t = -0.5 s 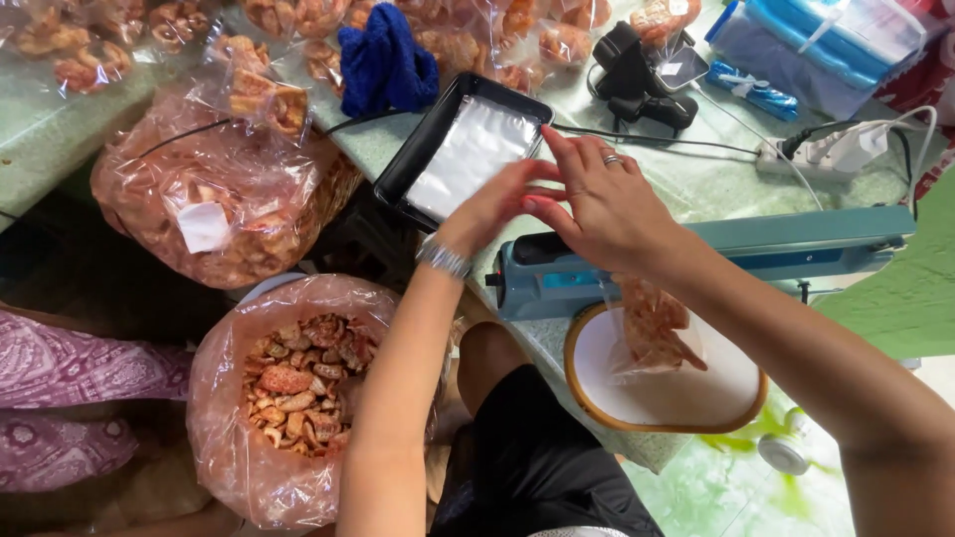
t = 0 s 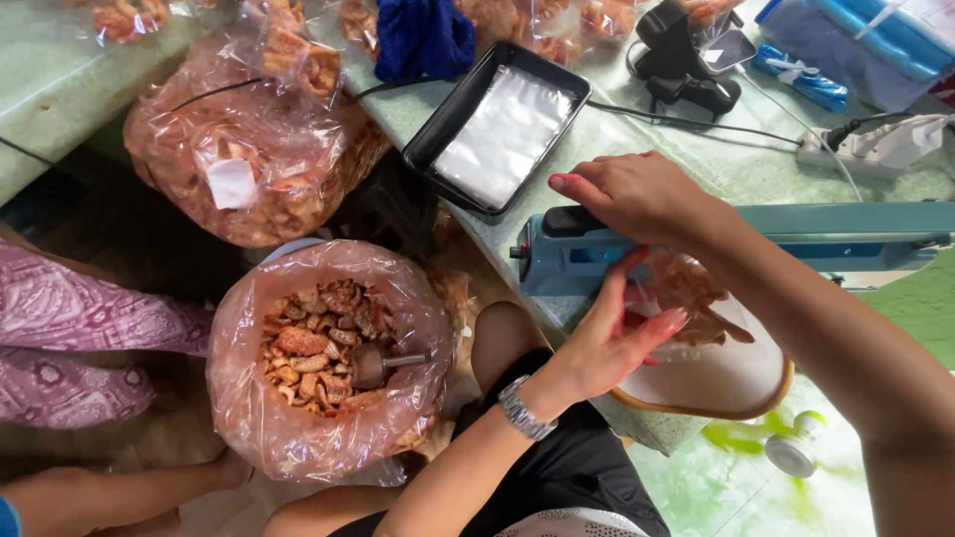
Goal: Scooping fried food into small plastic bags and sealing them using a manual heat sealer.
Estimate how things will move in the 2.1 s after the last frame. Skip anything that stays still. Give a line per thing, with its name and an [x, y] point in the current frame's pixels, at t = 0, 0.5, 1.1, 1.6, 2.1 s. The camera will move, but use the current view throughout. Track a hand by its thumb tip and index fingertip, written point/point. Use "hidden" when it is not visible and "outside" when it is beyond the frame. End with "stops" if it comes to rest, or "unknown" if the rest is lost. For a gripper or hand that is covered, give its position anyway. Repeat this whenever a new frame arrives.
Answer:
teal heat sealer lever arm: [761, 222] [765, 225] [763, 219] [769, 225] [791, 228]
left hand: [684, 320]/[646, 247] [743, 296]/[695, 253] [722, 288]/[697, 269] [720, 293]/[683, 244] [722, 315]/[691, 260]
right hand: [558, 176]/[577, 198] [556, 175]/[586, 210] [552, 159]/[571, 188] [543, 168]/[569, 187] [572, 150]/[587, 157]

